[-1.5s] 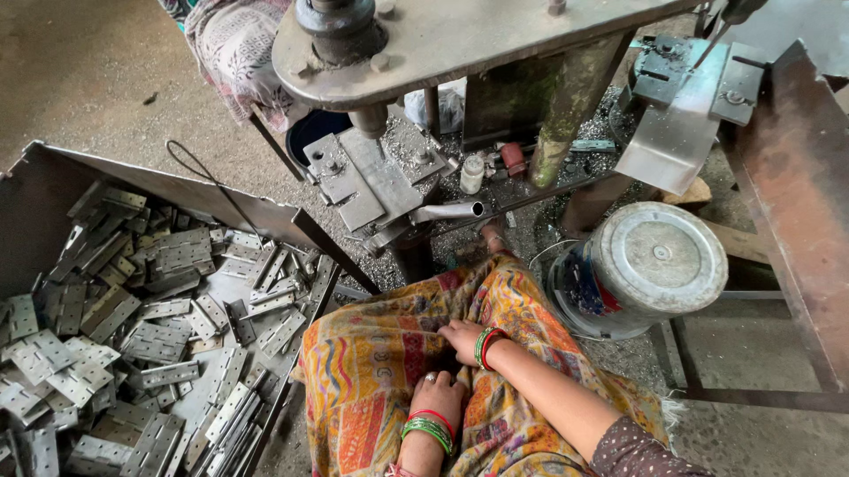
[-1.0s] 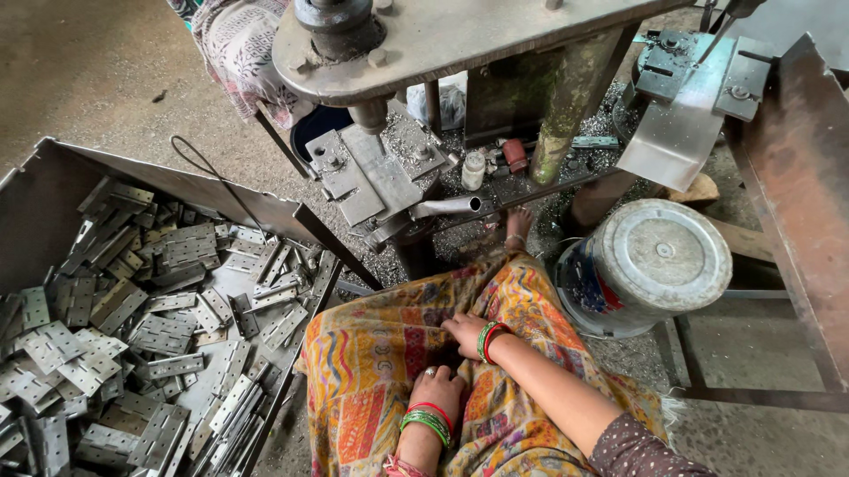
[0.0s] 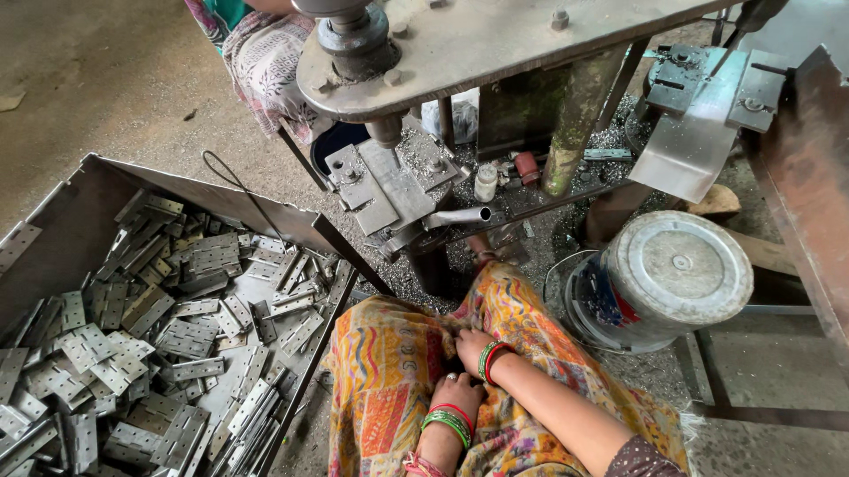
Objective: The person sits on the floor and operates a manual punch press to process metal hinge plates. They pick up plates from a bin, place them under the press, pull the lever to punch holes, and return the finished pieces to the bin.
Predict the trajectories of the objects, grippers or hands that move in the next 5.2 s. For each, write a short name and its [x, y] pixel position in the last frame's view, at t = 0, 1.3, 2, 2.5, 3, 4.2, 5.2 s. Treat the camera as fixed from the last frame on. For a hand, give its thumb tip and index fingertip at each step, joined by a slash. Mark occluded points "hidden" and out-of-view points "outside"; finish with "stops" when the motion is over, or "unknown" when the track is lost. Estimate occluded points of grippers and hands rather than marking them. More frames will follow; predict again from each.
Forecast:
left hand: [477, 399]/[477, 396] [471, 397]/[474, 396] [478, 398]/[476, 397] [477, 398]/[475, 389] [484, 400]/[480, 399] [448, 368]/[444, 347] [448, 318]/[441, 311]
right hand: [468, 358]/[464, 349] [478, 358]/[464, 333] [465, 355]/[463, 348] [468, 355]/[462, 341] [483, 349]/[470, 330] [540, 267]/[546, 260] [568, 277]/[567, 280]

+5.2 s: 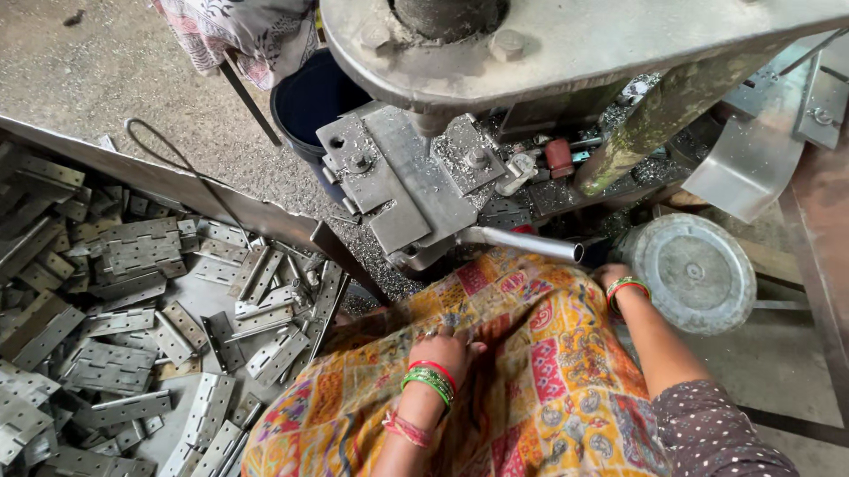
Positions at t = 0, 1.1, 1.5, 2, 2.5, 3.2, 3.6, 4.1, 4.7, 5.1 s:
left hand: [486, 346]/[471, 332] [465, 349]/[458, 345] [464, 374]/[457, 349] [453, 454]/[452, 419] [343, 361]/[345, 357] [297, 297]/[292, 279] [327, 304]/[303, 290] [468, 379]/[451, 356] [449, 366]/[437, 335] [458, 374]/[442, 340]
right hand: [588, 273]/[585, 275] [562, 256]/[557, 248] [612, 324]/[614, 301] [457, 389]/[443, 350] [484, 399]/[471, 362] [472, 441]/[466, 419] [468, 437]/[463, 415] [474, 368]/[461, 359] [465, 360]/[458, 347] [461, 376]/[451, 361]

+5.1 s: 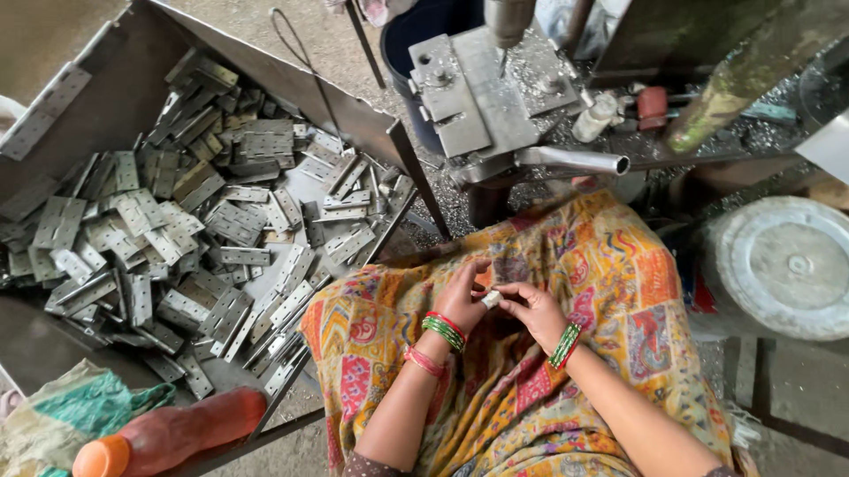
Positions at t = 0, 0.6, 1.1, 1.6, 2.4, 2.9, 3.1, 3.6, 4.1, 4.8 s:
left hand: [495, 295]/[488, 263] [370, 204]/[368, 199] [400, 217]/[409, 197] [491, 290]/[488, 257] [500, 292]/[524, 270] [500, 295]/[528, 273] [510, 288]/[523, 262] [310, 232]/[312, 214] [302, 239]/[305, 205] [348, 226]/[348, 211]
right hand: [499, 302]/[492, 288] [496, 300]/[487, 293] [493, 299]/[485, 292] [510, 280]/[503, 271] [540, 271]/[536, 248] [537, 277]/[532, 260] [543, 267]/[535, 248] [420, 231]/[416, 219] [398, 192]/[398, 180] [366, 198]/[360, 184]

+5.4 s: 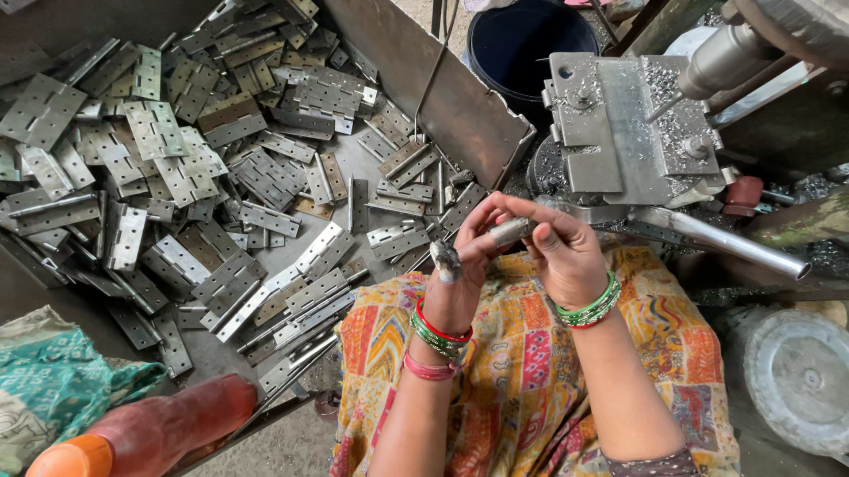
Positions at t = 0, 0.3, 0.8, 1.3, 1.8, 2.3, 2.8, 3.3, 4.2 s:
left hand: [478, 242]/[497, 199] [472, 236]/[494, 207] [507, 257]/[496, 232] [438, 229]/[435, 202] [379, 234]/[388, 216] [403, 224]/[418, 206] [471, 236]/[486, 208] [467, 228]/[494, 211] [372, 230]/[387, 206]
right hand: [538, 232]/[515, 207] [526, 230]/[526, 217] [516, 224]/[514, 215] [484, 201]/[478, 190] [452, 198]/[451, 185] [477, 213]/[480, 198] [537, 242]/[534, 220] [563, 234]/[562, 209] [482, 222]/[483, 197]

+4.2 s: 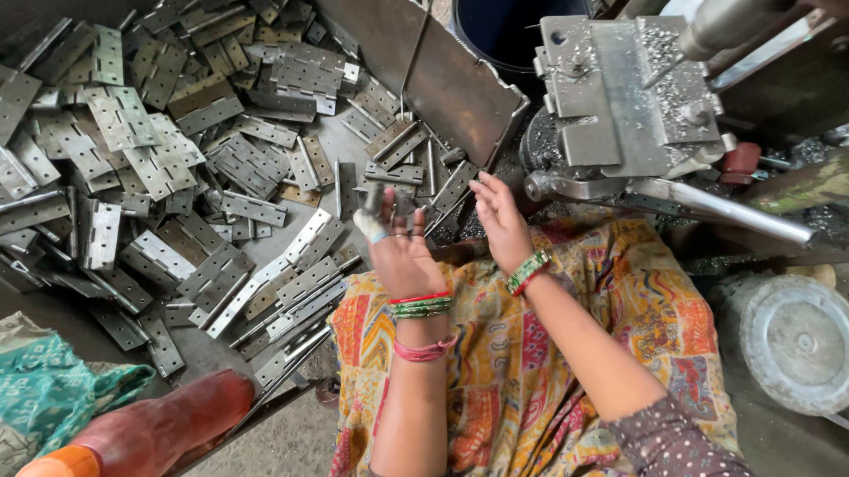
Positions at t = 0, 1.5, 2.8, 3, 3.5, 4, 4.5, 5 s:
steel press lever handle: [723, 208] [723, 208] [723, 208] [723, 208] [723, 208] [723, 208] [723, 208] [710, 235]
metal hinge plate: [390, 189] [390, 189] [373, 187] [346, 190] [393, 195] [619, 156] [611, 184] [637, 176]
left hand: [365, 218]/[380, 192] [563, 296]/[571, 259] [406, 205]/[402, 191] [364, 215]/[364, 199] [413, 223]/[417, 211] [620, 188]/[640, 153] [603, 229]/[613, 183] [635, 222]/[648, 191]
right hand: [478, 206]/[479, 180] [630, 331]/[604, 325] [566, 320]/[547, 316] [557, 321]/[542, 317] [551, 318]/[536, 319] [550, 318]/[533, 322] [729, 327]/[738, 310] [713, 228]/[714, 236]

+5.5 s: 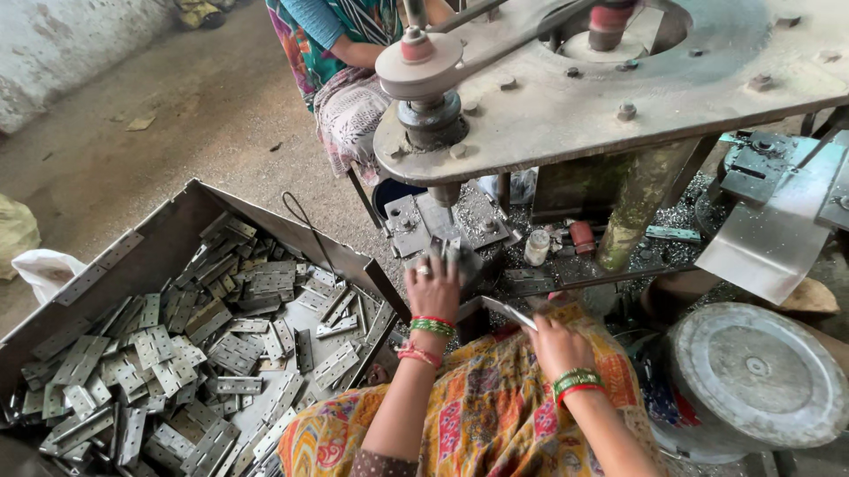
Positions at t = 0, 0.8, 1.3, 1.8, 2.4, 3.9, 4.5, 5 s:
steel press lever handle: [511, 313] [510, 315] [511, 317] [510, 329] [513, 334] [506, 316] stops
metal hinge plate: [454, 252] [444, 246] [437, 246] [431, 241] [435, 242] [427, 229] stops
left hand: [448, 276]/[452, 254] [455, 266]/[449, 258] [450, 270]/[444, 261] [448, 268]/[442, 258] [447, 269]/[442, 258] [437, 251]/[438, 250] [439, 255]/[442, 257] [446, 256]/[444, 257]
right hand: [530, 329]/[540, 329] [527, 334]/[544, 333] [540, 334]/[546, 333] [538, 351]/[546, 348] [521, 361]/[538, 359] [521, 341]/[533, 333] [519, 342]/[533, 333] [515, 320]/[535, 318]

